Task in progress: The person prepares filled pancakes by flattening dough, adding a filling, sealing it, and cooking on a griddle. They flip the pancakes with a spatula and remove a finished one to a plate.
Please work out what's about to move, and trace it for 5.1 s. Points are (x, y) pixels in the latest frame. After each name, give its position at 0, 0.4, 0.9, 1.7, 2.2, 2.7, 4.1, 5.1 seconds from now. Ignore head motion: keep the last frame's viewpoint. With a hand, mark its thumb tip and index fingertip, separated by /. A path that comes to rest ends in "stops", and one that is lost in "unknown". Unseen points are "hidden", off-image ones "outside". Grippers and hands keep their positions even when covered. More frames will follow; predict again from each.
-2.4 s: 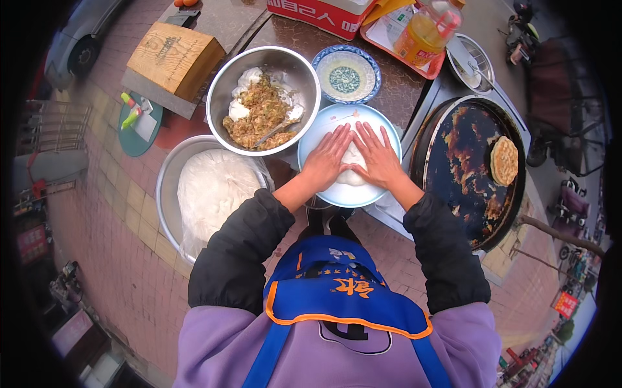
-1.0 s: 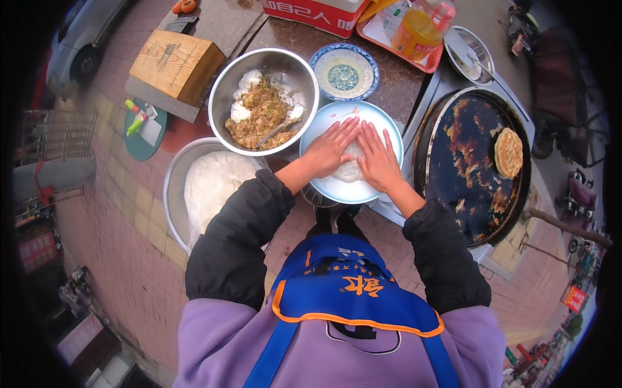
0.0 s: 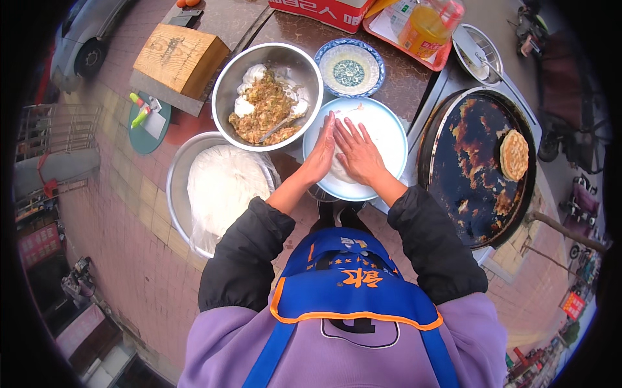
raw white filled pancake: (350, 158) (354, 151) (354, 156) (356, 154) (356, 156) (359, 159) (468, 197) (455, 190)
left hand: (330, 136)/(331, 114) (346, 150)/(344, 119) (352, 185)/(360, 153) (343, 174)/(349, 148) (358, 148)/(361, 132) (360, 132)/(356, 128) (457, 183)/(462, 166) (433, 201)/(445, 188)
right hand: (341, 156)/(336, 129) (335, 171)/(330, 150) (363, 179)/(368, 149) (378, 165)/(379, 156) (370, 135)/(372, 130) (364, 139)/(372, 138) (474, 179)/(482, 171) (464, 178)/(466, 174)

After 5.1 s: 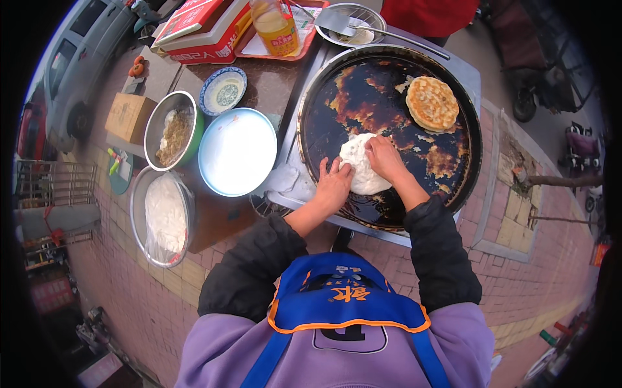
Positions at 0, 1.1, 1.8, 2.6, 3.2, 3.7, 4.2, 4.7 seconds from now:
right hand: (372, 149)/(375, 145) (373, 141)/(372, 134) (386, 131)/(383, 126) (376, 147)/(375, 142) (363, 149)/(364, 140) (370, 180)/(371, 154) (380, 178)/(384, 157) (368, 162)/(368, 140)

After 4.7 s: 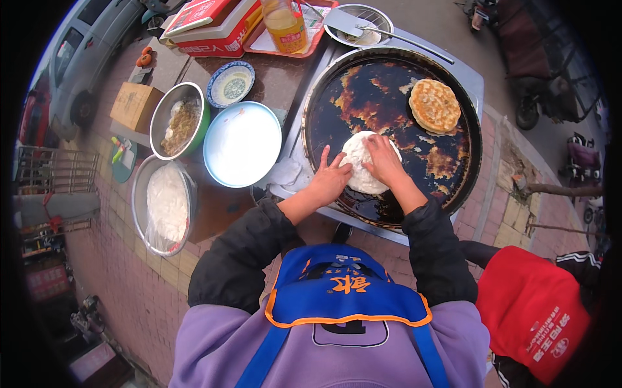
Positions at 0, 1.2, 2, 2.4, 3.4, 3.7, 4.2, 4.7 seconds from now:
raw white filled pancake: (370, 162) (369, 158) (360, 94) (360, 86) stops
golden cooked pancake: (434, 106) (434, 106) (434, 106) (434, 106) (434, 106) (434, 106) (427, 103) (435, 88)
metal spatula: (369, 28) (369, 28) (369, 28) (369, 31) (444, 199) (440, 178) (431, 145) (470, 117)
left hand: (337, 179)/(350, 169) (341, 181)/(353, 172) (285, 156)/(285, 131) (249, 168)/(265, 124) (255, 168)/(269, 122) (252, 166)/(267, 116) (252, 161)/(268, 114) (254, 157)/(268, 110)
right hand: (369, 160)/(370, 138) (374, 166)/(376, 146) (363, 107)/(366, 94) (383, 40)/(387, 38) (452, 211)/(455, 215) (449, 192)/(452, 191) (439, 135)/(440, 147) (474, 109)/(474, 117)

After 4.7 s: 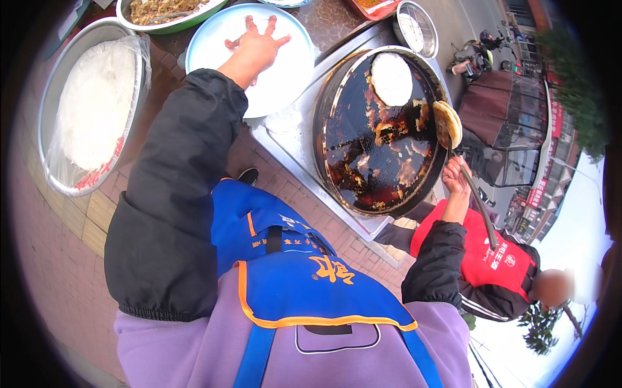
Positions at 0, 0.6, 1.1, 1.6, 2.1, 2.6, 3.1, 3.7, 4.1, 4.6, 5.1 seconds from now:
golden cooked pancake: (447, 125) (428, 125) stops
metal spatula: (459, 161) (414, 177) (437, 70) (417, 45) (420, 36) (428, 42) stops
left hand: (242, 79)/(290, 35) (244, 89)/(288, 42) (239, 95)/(282, 47) (234, 95)/(279, 47) (249, 64)/(272, 52) (95, 102)/(101, 88) (80, 130)/(81, 120) (83, 134)/(85, 127) (161, 97)/(165, 83) (185, 97)/(193, 79) (187, 112)/(200, 99)
right hand: (460, 155)/(459, 161) (412, 167)/(411, 180) (431, 78)/(434, 87) (419, 57)/(419, 58) (420, 44)/(418, 44) (280, 2)/outside (264, 58)/(291, 37) (241, 59)/(222, 41) (258, 70)/(242, 55) (241, 64)/(229, 46) (252, 82)/(227, 75)

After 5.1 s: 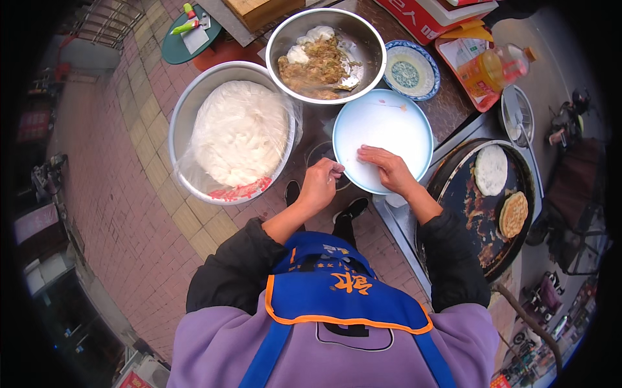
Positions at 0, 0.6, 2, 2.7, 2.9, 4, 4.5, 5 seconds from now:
small piece of dough: hidden hidden hidden (251, 151) (260, 148) (235, 150) (392, 155) (380, 144)
left hand: (326, 172)/(339, 165) (226, 154)/(234, 142) (227, 159)/(227, 142) (256, 173)/(233, 134) (271, 154)/(265, 138) (229, 120)/(255, 112) (376, 165)/(361, 137) (361, 158)/(364, 130)
right hand: (381, 159)/(363, 149) (377, 163)/(361, 153) (279, 167)/(276, 163) (248, 151)/(240, 146) (238, 149)/(236, 141) (221, 132)/(219, 129) (405, 147)/(386, 130) (388, 138)/(389, 114)

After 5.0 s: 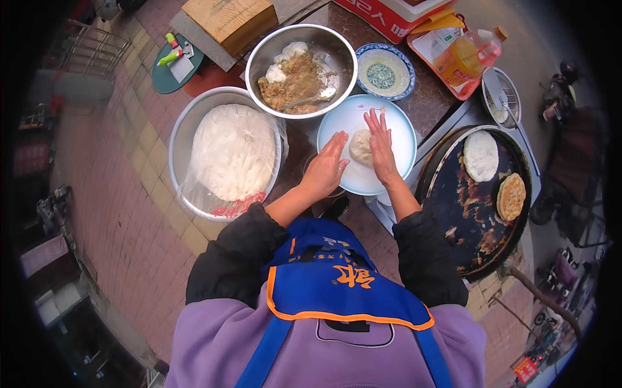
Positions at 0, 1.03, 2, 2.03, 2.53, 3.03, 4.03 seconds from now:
small piece of dough: (363, 147) (372, 144) (374, 164) (375, 163) (377, 167) (376, 167) (302, 70)
metal spoon: (309, 101) (309, 101) (311, 92) (312, 92) (317, 55) (298, 64) (309, 71)
left hand: (347, 164)/(346, 137) (340, 145)/(346, 144) (368, 147)/(386, 146) (369, 147)/(389, 145) (373, 146)/(396, 147) (373, 150)/(385, 152) (274, 68)/(294, 51)
right hand: (369, 141)/(369, 118) (370, 164)/(366, 155) (308, 90)/(306, 88) (312, 85)/(311, 82) (330, 48)/(328, 48) (304, 47)/(303, 55) (325, 92)/(311, 81)

